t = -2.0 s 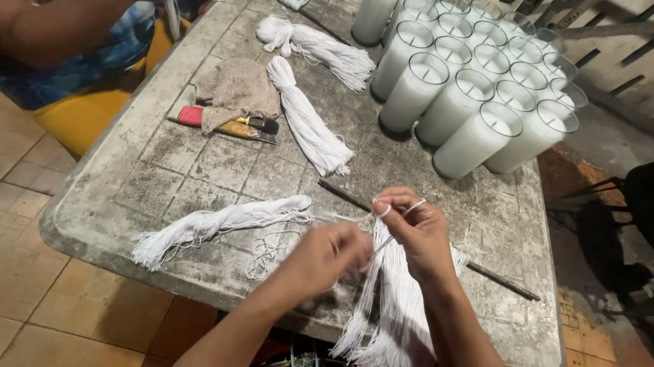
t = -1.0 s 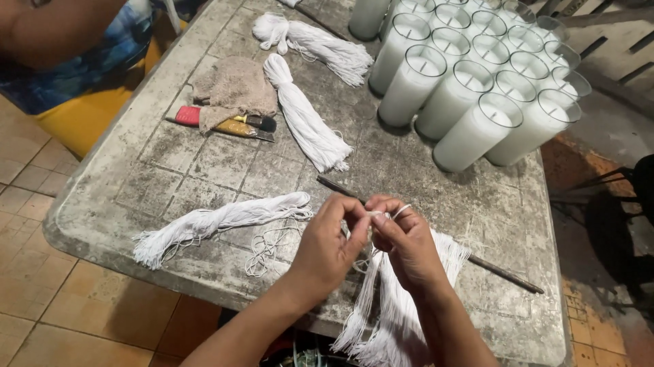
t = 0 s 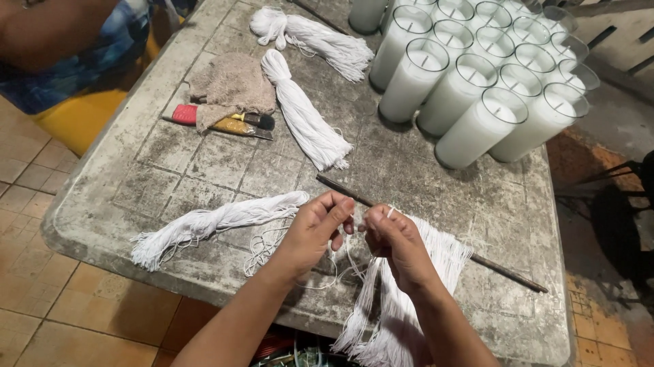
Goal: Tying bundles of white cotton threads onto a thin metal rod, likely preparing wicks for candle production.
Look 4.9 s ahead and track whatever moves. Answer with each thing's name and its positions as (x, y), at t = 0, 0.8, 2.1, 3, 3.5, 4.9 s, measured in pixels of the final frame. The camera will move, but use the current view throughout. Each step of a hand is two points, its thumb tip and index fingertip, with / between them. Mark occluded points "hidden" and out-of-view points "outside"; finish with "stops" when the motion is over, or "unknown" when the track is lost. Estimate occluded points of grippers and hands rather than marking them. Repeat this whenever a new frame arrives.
small bunch of white cotton threads: (372, 216) (365, 212) (363, 213) (367, 208) (389, 220) (336, 243)
left hand: (349, 203)/(352, 217) (349, 198)/(353, 208) (346, 196)/(347, 202) (368, 192)/(368, 186) (379, 228)/(354, 208) (330, 247)/(326, 246)
right hand: (374, 212)/(367, 224) (367, 213)/(356, 224) (362, 221)/(356, 221) (368, 225)/(381, 243) (429, 200)/(389, 177) (341, 233)/(321, 250)

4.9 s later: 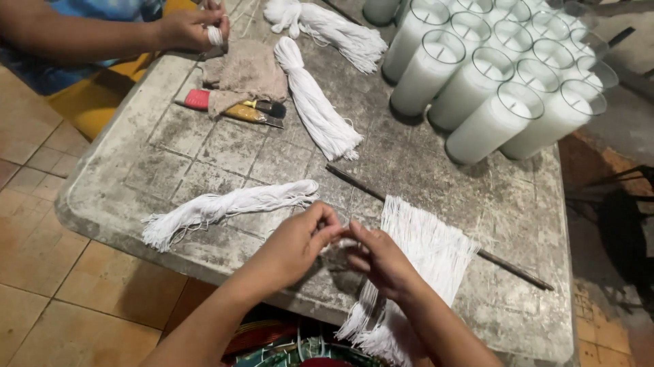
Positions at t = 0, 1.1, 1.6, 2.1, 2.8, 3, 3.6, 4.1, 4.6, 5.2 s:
small bunch of white cotton threads: (345, 232) (586, 234) (578, 242) (556, 221) (474, 217) (456, 223) (451, 189) (514, 211) (462, 222) (405, 202)
left hand: (340, 236)/(335, 235) (298, 160)/(306, 146) (374, 165)/(391, 166) (291, 81)/(298, 66) (457, 238)/(472, 212) (362, 202)/(369, 222) (360, 185)/(363, 208) (383, 169)/(400, 180) (340, 226)/(343, 214) (368, 191)/(365, 190)
right hand: (350, 222)/(329, 239) (616, 216)/(605, 209) (617, 202)/(604, 197) (571, 216)/(557, 210) (493, 203)/(471, 187) (529, 182)/(515, 172) (528, 183)/(506, 183) (595, 188)/(587, 178) (470, 220)/(458, 219) (398, 195)/(395, 193)

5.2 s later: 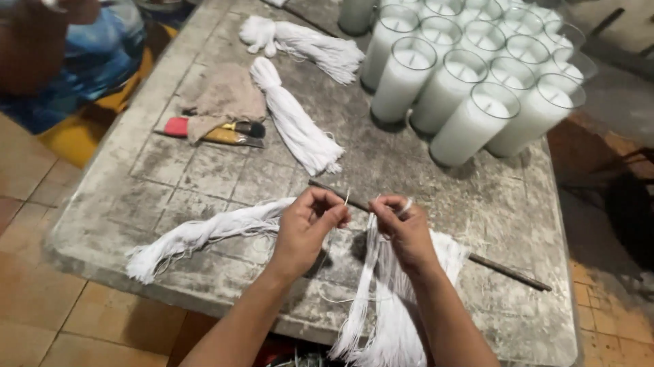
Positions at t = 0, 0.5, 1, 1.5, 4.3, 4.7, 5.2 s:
small bunch of white cotton threads: (382, 212) (376, 209) (375, 213) (372, 214) hidden (362, 211) (377, 198)
left hand: (341, 205)/(339, 204) (363, 216)/(357, 204) (361, 223)/(359, 217) (359, 227)/(355, 220) (308, 230)/(316, 225) (258, 205)/(259, 198) (363, 222)/(355, 185)
right hand: (378, 205)/(376, 203) (367, 211)/(363, 211) (365, 211)/(362, 214) (365, 213)/(360, 214) (269, 338)/(280, 326) (355, 219)/(359, 212) (339, 207)/(342, 197)

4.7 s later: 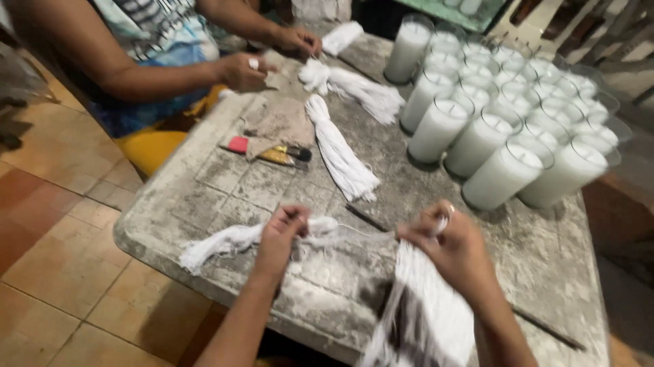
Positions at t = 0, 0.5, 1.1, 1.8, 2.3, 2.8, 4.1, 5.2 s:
small bunch of white cotton threads: (401, 234) (418, 221) (400, 232) (394, 231) (395, 227) (458, 218) (399, 236) (407, 248)
left hand: (306, 218)/(307, 212) (405, 240)/(399, 208) (376, 225)/(388, 235) (384, 234)/(389, 242) (388, 231)/(395, 244) (322, 212)/(330, 218) (366, 220)/(365, 220) (401, 250)/(404, 231)
right hand: (396, 239)/(400, 233) (383, 226)/(386, 218) (387, 240)/(385, 219) (389, 221)/(387, 218) (387, 224)/(383, 219) (490, 211)/(492, 215) (395, 245)/(402, 213) (406, 249)/(410, 248)

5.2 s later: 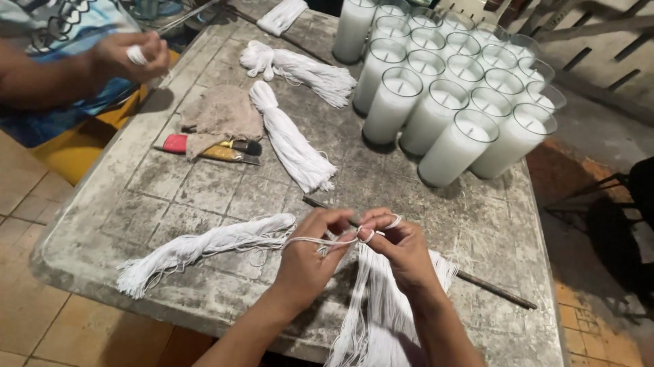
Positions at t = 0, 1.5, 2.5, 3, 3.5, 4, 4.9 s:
small bunch of white cotton threads: (360, 234) (370, 223) (366, 224) (361, 225) (381, 232) (383, 231) (377, 238)
left hand: (352, 238)/(354, 217) (360, 226)/(358, 228) (336, 214)/(333, 205) (350, 229)/(353, 216) (376, 229)/(371, 227) (373, 233)/(368, 234) (373, 242)/(367, 242)
right hand: (360, 235)/(364, 233) (368, 219)/(365, 225) (363, 224)/(363, 227) (354, 231)/(356, 232) (410, 214)/(385, 191) (412, 216)/(393, 184) (405, 220)/(390, 194)

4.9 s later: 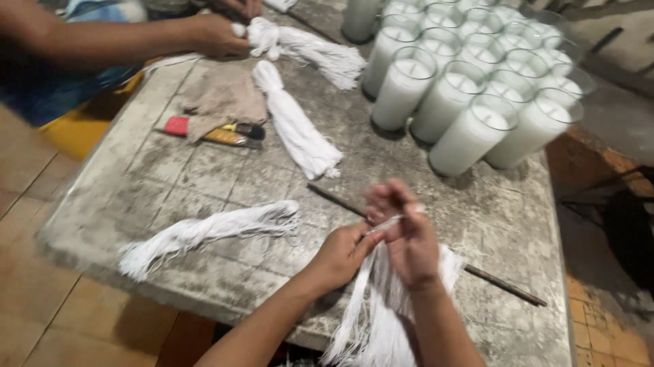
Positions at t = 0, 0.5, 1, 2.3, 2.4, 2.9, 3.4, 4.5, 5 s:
small bunch of white cotton threads: (382, 226) (362, 273) (328, 352) (393, 218) (398, 225) (415, 232) (372, 234) (370, 231) (357, 232)
left hand: (378, 231)/(372, 230) (294, 238)/(288, 232) (294, 234)/(290, 232) (336, 219)/(359, 182) (342, 228)/(362, 195) (265, 248)/(271, 238) (301, 254)/(301, 250) (313, 244)/(306, 219) (346, 243)/(343, 220)

